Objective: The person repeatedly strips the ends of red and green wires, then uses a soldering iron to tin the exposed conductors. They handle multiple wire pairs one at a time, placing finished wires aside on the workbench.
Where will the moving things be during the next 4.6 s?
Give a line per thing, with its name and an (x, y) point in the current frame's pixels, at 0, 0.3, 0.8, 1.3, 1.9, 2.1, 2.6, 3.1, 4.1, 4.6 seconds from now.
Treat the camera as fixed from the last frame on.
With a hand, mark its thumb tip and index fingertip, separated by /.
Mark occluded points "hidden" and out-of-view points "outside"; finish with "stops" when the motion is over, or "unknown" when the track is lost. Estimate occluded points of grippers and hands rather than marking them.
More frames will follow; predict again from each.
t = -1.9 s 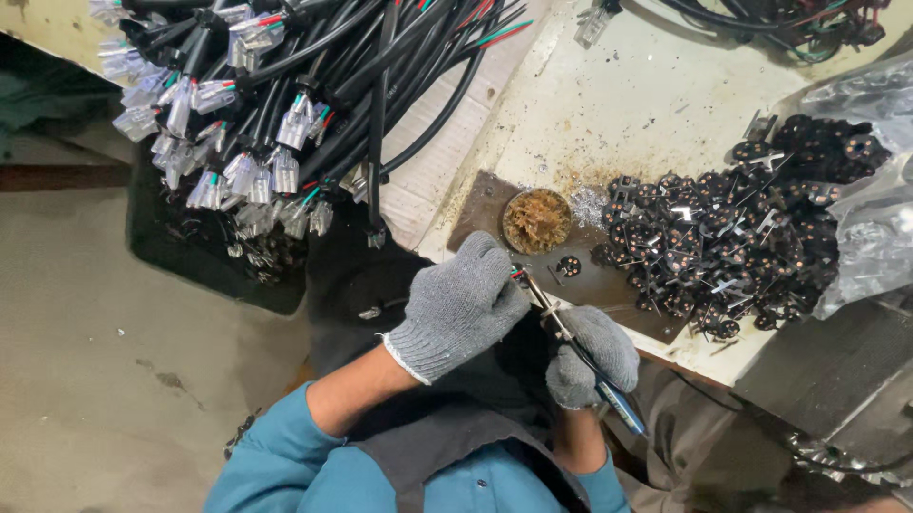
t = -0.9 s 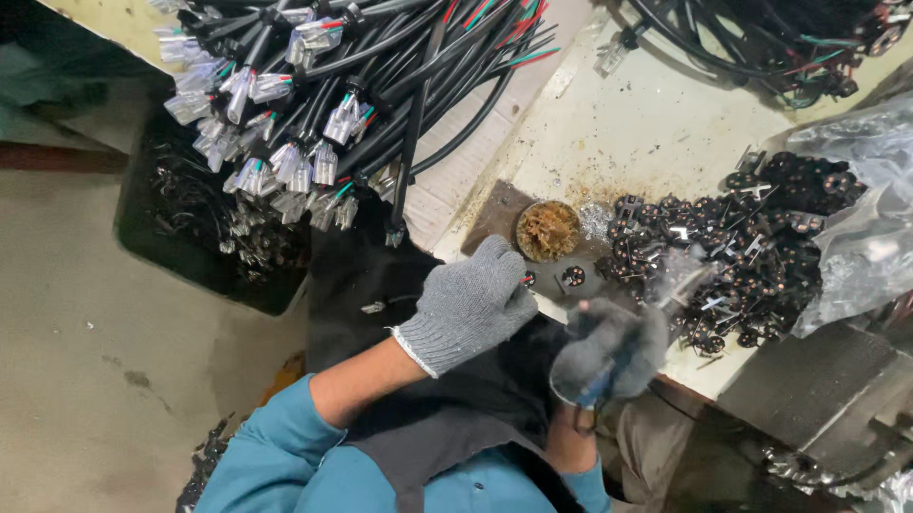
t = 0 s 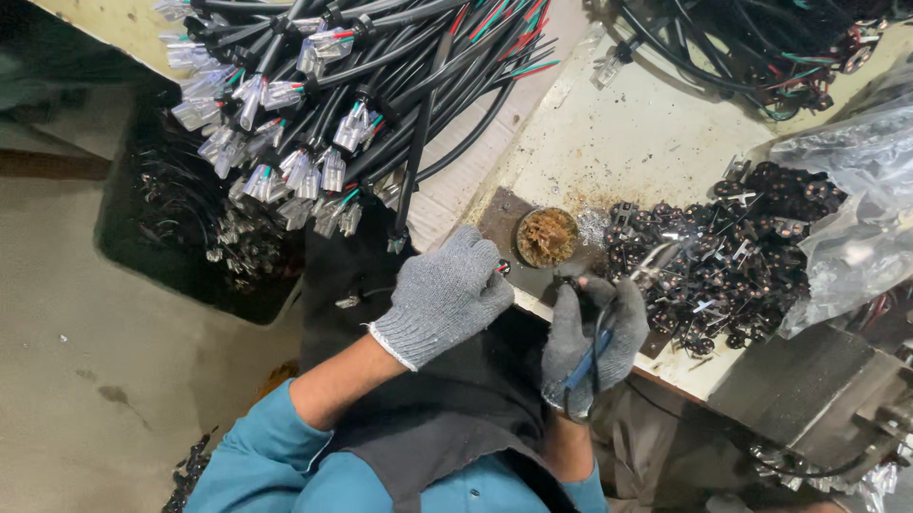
blue-handled soldering iron: (611, 322) (595, 320) (606, 323) (596, 326) (584, 312) (558, 325) (575, 314) (615, 338) (565, 361) (595, 351)
black cable with clear plug and round terminal: (425, 282) (425, 282) (427, 282) (434, 281) (436, 281) (434, 281) (450, 350) (730, 68) stops
black cable with clear plug: (422, 125) (422, 125) (422, 125) (422, 125) (422, 125) (422, 125) (422, 125) (434, 217) (449, 339) (461, 337)
small round black terminal disc: (578, 282) (573, 284) (552, 287) stops
small round black terminal disc: hidden hidden hidden (593, 305) (585, 300) (583, 298) (577, 293) stops
left hand: (502, 280)/(485, 272) (503, 280)/(483, 275) (496, 279)/(481, 272) (486, 278)/(473, 272) (485, 275)/(473, 273) (489, 275)/(474, 271) (458, 358)/(493, 339) (419, 165)/(411, 135) (497, 342)/(501, 333) (515, 334)/(513, 336)
right hand: (569, 292)/(626, 288) (567, 295)/(601, 287) (599, 292)/(615, 285) (568, 307)/(605, 300) (576, 295)/(591, 278) (547, 317)/(562, 288) (552, 301)/(569, 286) (596, 321)/(614, 298) (532, 355)/(578, 335) (539, 348)/(593, 319)

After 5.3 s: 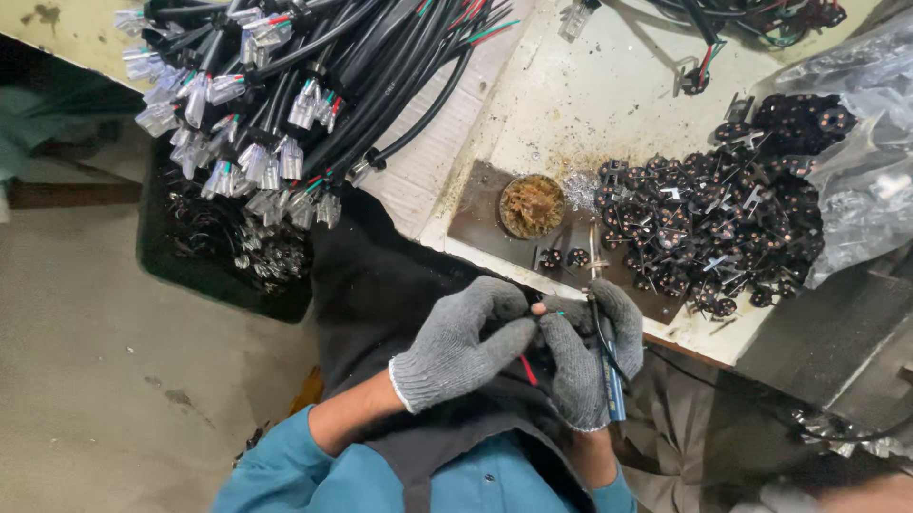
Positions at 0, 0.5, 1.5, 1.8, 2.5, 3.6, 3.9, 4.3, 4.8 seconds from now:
blue-handled soldering iron: (605, 328) (614, 324) (607, 359) (583, 359) (600, 350) (569, 351) (573, 351) (602, 324) (640, 335)
black cable with clear plug: (464, 331) (442, 310) (447, 302) (447, 298) (448, 297) (451, 301) (451, 300) (449, 293) (448, 291)
small round black terminal disc: (551, 259) (551, 259) (551, 259) (551, 259) (551, 259) (517, 259) stops
left hand: (528, 330)/(520, 315) (507, 292)/(501, 283) (514, 287)/(502, 278) (517, 291)/(503, 276) (522, 286)/(500, 276) (527, 288)/(503, 276) (525, 286)/(498, 279) (522, 277)/(498, 271) (523, 277)/(499, 269)
right hand: (548, 320)/(593, 286) (571, 290)/(620, 276) (577, 330)/(575, 319) (557, 337)/(559, 321) (576, 332)/(580, 312) (553, 335)/(560, 318) (559, 324)/(558, 309) (581, 310)/(570, 298) (620, 299)/(664, 287)

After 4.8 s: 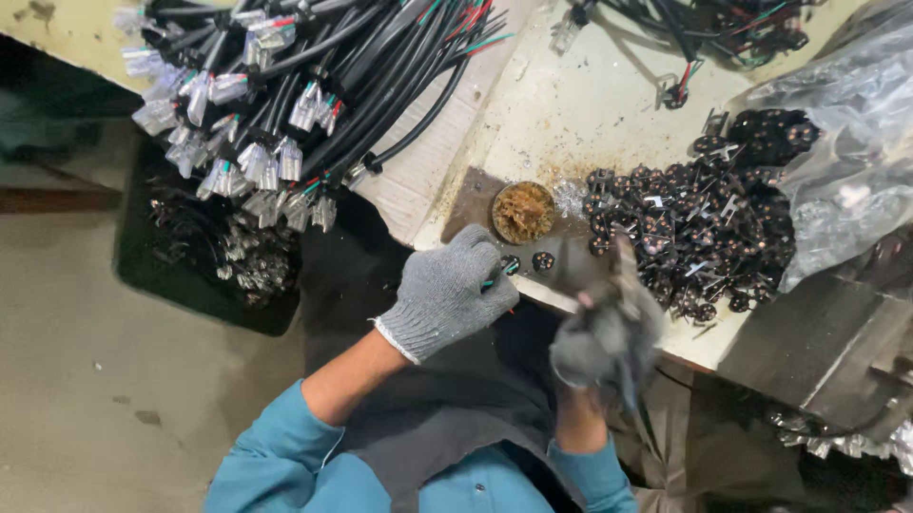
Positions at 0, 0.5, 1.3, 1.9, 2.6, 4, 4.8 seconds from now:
blue-handled soldering iron: (628, 339) (590, 286) (600, 260) (592, 274) (621, 352) (601, 326) (542, 321)
small round black terminal disc: (542, 262) (547, 259) (582, 221) (579, 230) (575, 239) stops
left hand: (513, 283)/(490, 276) (515, 284)/(491, 277) (504, 281)/(479, 274) (504, 277)/(483, 272) (499, 322)/(496, 299) (494, 271)/(489, 266) (497, 283)/(499, 269)
right hand: (608, 304)/(650, 292) (554, 270)/(588, 249) (571, 240)/(605, 225) (564, 245)/(582, 237) (603, 316)/(605, 308) (562, 300)/(612, 295) (516, 297)/(527, 290)

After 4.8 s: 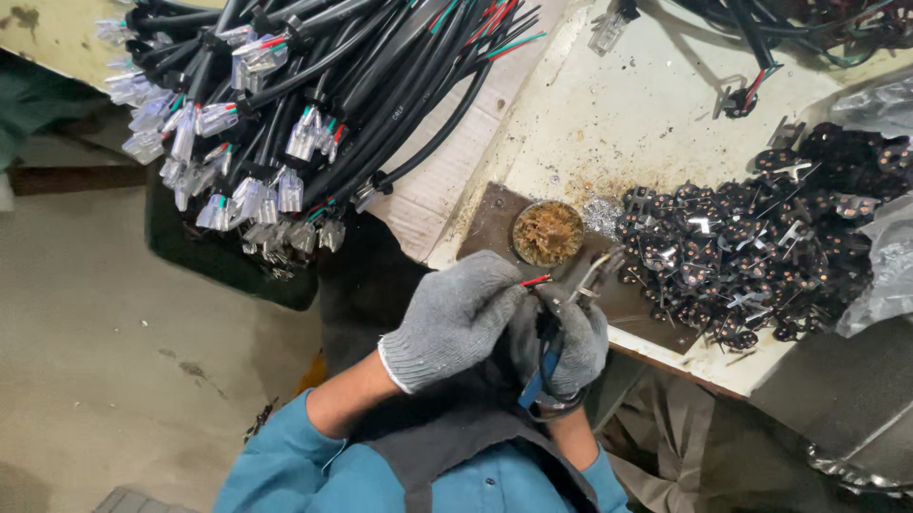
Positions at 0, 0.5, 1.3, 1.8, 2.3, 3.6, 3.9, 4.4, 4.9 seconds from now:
blue-handled soldering iron: (562, 331) (567, 323) (585, 373) (596, 369) (596, 371) (588, 375) (603, 372) (604, 369) (604, 362)
left hand: (515, 298)/(518, 282) (517, 295)/(506, 291) (523, 304)/(503, 300) (521, 300)/(500, 298) (520, 301)/(501, 298) (526, 307)/(508, 299) (532, 305)/(511, 300) (530, 301)/(509, 303) (533, 298)/(518, 294)
right hand: (536, 303)/(548, 298) (540, 292)/(552, 290) (573, 349)/(575, 331) (576, 349)/(576, 329) (579, 350)/(577, 327) (561, 351)/(574, 335) (572, 360)/(577, 334) (576, 356)/(584, 328) (575, 343)/(572, 322)

